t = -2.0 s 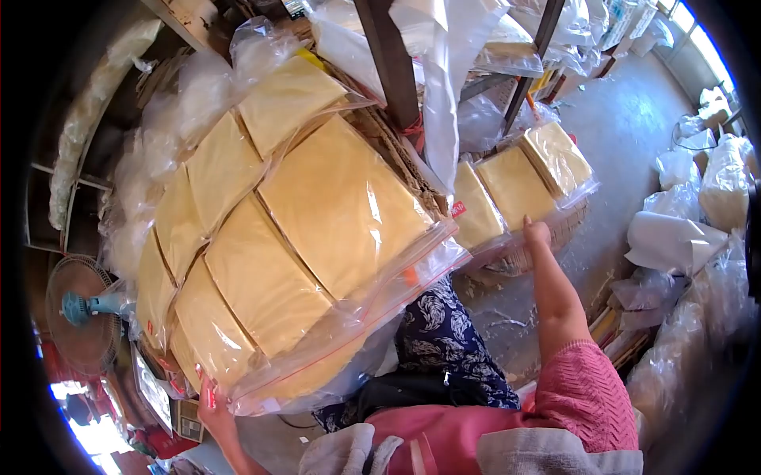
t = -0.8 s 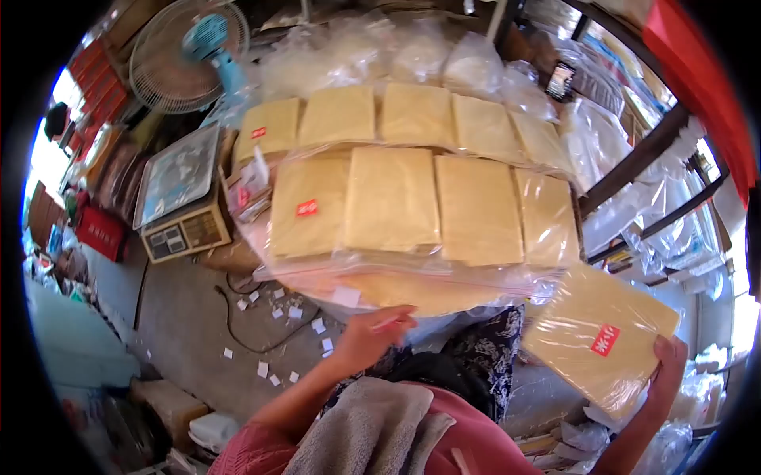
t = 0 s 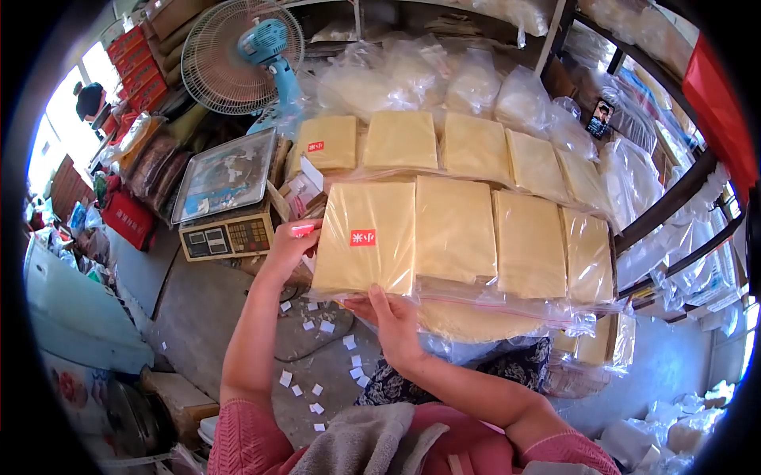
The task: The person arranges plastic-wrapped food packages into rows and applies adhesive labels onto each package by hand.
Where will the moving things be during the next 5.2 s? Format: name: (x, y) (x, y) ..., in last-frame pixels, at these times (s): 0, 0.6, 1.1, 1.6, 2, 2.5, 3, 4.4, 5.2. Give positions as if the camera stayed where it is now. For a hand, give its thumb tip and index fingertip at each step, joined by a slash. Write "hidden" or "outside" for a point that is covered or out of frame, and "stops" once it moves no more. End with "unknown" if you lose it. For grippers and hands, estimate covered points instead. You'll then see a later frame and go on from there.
plastic-wrapped yellow food package: (365, 237) (366, 222) stops
stack of red labels: (302, 229) (356, 288) (463, 345) (474, 345) (467, 340) (469, 339) (464, 337) (438, 346) (501, 357)
red adhesive label: hidden hidden hidden (465, 318) (479, 330) (485, 318) (471, 320) (459, 228) (459, 228)
left hand: (321, 230)/(327, 226) (356, 262)/(370, 249) (466, 317)/(484, 301) (471, 318)/(487, 304) (492, 340)/(487, 339) (496, 338)/(495, 333) (487, 337)/(484, 333) (451, 320)/(461, 318) (504, 326)/(522, 316)
right hand: (376, 287)/(355, 296) (406, 308)/(399, 309) (470, 332)/(476, 331) (503, 324)/(496, 320) (509, 321)/(503, 315) (515, 314)/(512, 312) (501, 333)/(500, 325) (589, 442)/(558, 437) (513, 342)/(511, 343)

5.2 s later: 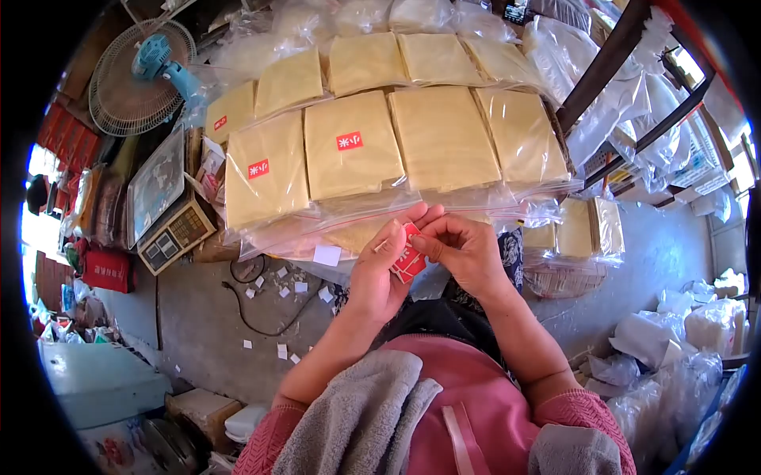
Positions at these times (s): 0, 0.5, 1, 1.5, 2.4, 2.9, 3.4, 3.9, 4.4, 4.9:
stack of red labels: (405, 261) (394, 244) (394, 239) (400, 243) (308, 304) (362, 237) (411, 257) (404, 244) (404, 245) (417, 255)
red adhesive label: (411, 239) (425, 216) (429, 215) (415, 224) (454, 112) (443, 133) stops
red adhesive label: hidden hidden hidden hidden hidden hidden (414, 234) (442, 216) (426, 226) (441, 240)
left hand: (392, 222)/(422, 207) (383, 214)/(401, 205) (422, 228)/(424, 232) (419, 240)/(418, 238) (319, 303)/(314, 308) (377, 214)/(400, 202) (392, 216)/(424, 204) (433, 233)/(436, 234) (429, 240)/(426, 236) (438, 256)/(434, 246)
right hand: (418, 240)/(420, 243) (444, 212)/(439, 196) (443, 212)/(442, 204) (433, 235)/(430, 223) (463, 117)/(465, 116) (399, 243)/(408, 227) (425, 233)/(421, 227) (453, 213)/(447, 202) (445, 236)/(445, 220) (452, 244)/(451, 239)

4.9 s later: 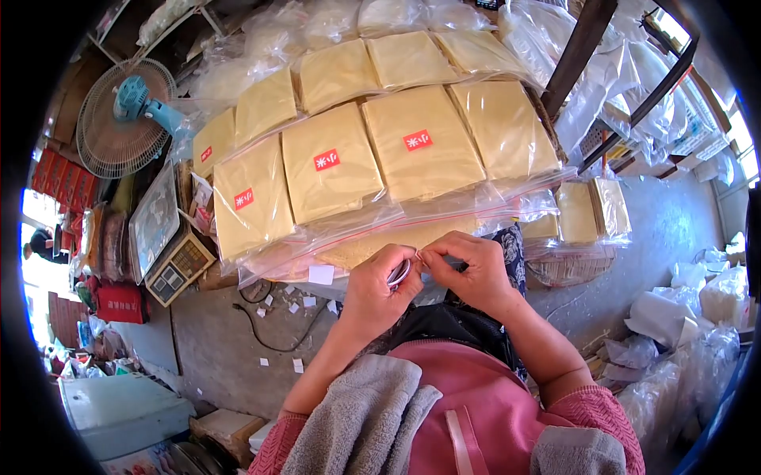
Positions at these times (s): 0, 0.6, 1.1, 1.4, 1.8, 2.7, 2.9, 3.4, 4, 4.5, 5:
stack of red labels: (397, 273) (304, 340) (402, 279) (402, 286) (404, 280) (407, 261) (398, 262) (387, 257) (397, 261) (400, 266) (389, 265)
red adhesive label: (419, 256) (502, 126) stops
red adhesive label: hidden hidden hidden hidden hidden (413, 232) (422, 229) (419, 234) (418, 244) (425, 250) (418, 242)
left hand: (419, 272)/(414, 262) (316, 338)/(314, 337) (403, 241)/(424, 231) (413, 251)/(432, 246) (396, 242)/(415, 231) (408, 240)/(419, 225) (410, 240)/(421, 229) (411, 247)/(416, 247) (415, 250)/(415, 248) (420, 259)/(420, 257) (410, 254)/(410, 251)
right hand: (431, 259)/(430, 253) (513, 139)/(517, 135) (423, 262)/(415, 226) (420, 275)/(418, 248) (412, 268)/(416, 245) (429, 236)/(433, 232) (432, 227)/(433, 216) (430, 228)/(429, 216) (434, 248)/(429, 237) (437, 253)/(433, 246) (441, 220)/(436, 231)

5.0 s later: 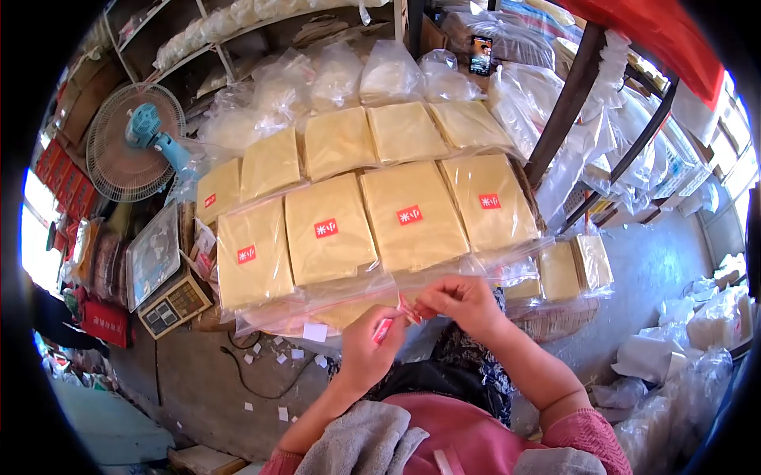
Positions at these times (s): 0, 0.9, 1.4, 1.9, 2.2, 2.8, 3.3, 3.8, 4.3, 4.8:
stack of red labels: (382, 329) (370, 308) (274, 371) (299, 370) (315, 366) (348, 324) (365, 342) (369, 331) (347, 318) (353, 320)
red adhesive label: (408, 310) (395, 283) (473, 100) (469, 127) stops
left hand: (400, 320)/(401, 317) (389, 295)/(389, 291) (283, 369)/(284, 375) (304, 371)/(301, 369) (327, 369)/(328, 363) (346, 299)/(362, 293) (364, 302)/(380, 290) (357, 296)/(380, 287) (370, 308)/(375, 309) (372, 311)/(373, 310)
right hand: (428, 292)/(423, 301) (404, 270)/(402, 272) (475, 95)/(477, 94) (452, 152)/(453, 133) (449, 138)/(453, 122) (392, 251)/(394, 243) (374, 326)/(378, 312) (382, 300)/(380, 295) (387, 289)/(382, 274) (384, 308)/(379, 296)

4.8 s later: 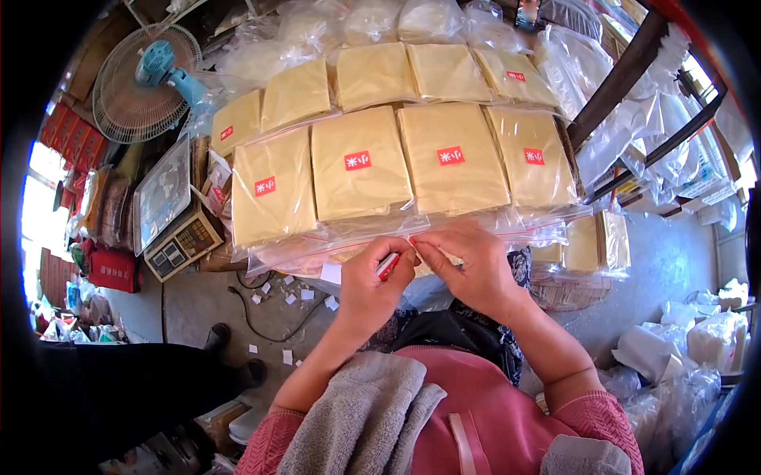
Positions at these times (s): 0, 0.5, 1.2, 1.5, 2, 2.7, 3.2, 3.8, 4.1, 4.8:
stack of red labels: (388, 265) (385, 263) (308, 304) (322, 257) (379, 287) (375, 285) (356, 271) (357, 277) (354, 280) (280, 285)
red adhesive label: (413, 242) (425, 234) (440, 72) stops
red adhesive label: hidden hidden hidden hidden hidden (383, 257) (393, 250) (371, 254) (376, 256) (340, 170)
left hand: (410, 256)/(411, 255) (408, 251)/(405, 249) (317, 304)/(320, 305) (318, 229)/(334, 223) (359, 242)/(396, 230) (361, 251)/(381, 232) (380, 259)/(385, 258) (372, 261)/(374, 257) (374, 265)/(374, 264) (290, 267)/(293, 268)
right hand: (427, 253)/(422, 239) (441, 220)/(436, 223) (442, 84)/(445, 78) (432, 94)/(432, 84) (383, 267)/(392, 261) (390, 249)/(389, 241) (401, 238)/(396, 230) (386, 257)/(383, 248) (387, 256)/(385, 248) (350, 153)/(347, 161)

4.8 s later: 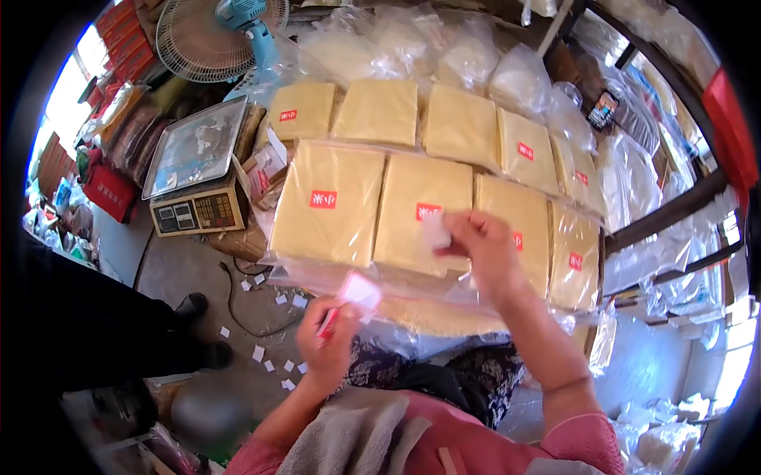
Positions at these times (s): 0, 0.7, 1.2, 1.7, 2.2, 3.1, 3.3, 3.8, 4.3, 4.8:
stack of red labels: (327, 322) (322, 319) (375, 364) (373, 365) (368, 352) (369, 351) (359, 351) (295, 352) (308, 354) (340, 341)
red adhesive label: (435, 233) (463, 122) stops
red adhesive label: hidden hidden (377, 341) (404, 329) (401, 331) (389, 333) (390, 323) (384, 117) (377, 112) (377, 112)
left hand: (344, 307)/(346, 309) (311, 286)/(332, 275) (365, 328)/(398, 315) (387, 344)/(395, 344) (394, 345)/(395, 344) (391, 345)/(388, 342) (382, 341)/(382, 341) (296, 336)/(300, 339) (311, 339)/(319, 332) (340, 328)/(335, 314)
right hand: (450, 219)/(439, 223) (397, 224)/(398, 218) (382, 344)/(390, 344) (418, 329)/(413, 313) (415, 336)/(415, 320) (402, 339)/(402, 333) (402, 323)/(401, 321) (391, 110)/(396, 116) (433, 138)/(436, 137) (603, 367)/(601, 365)

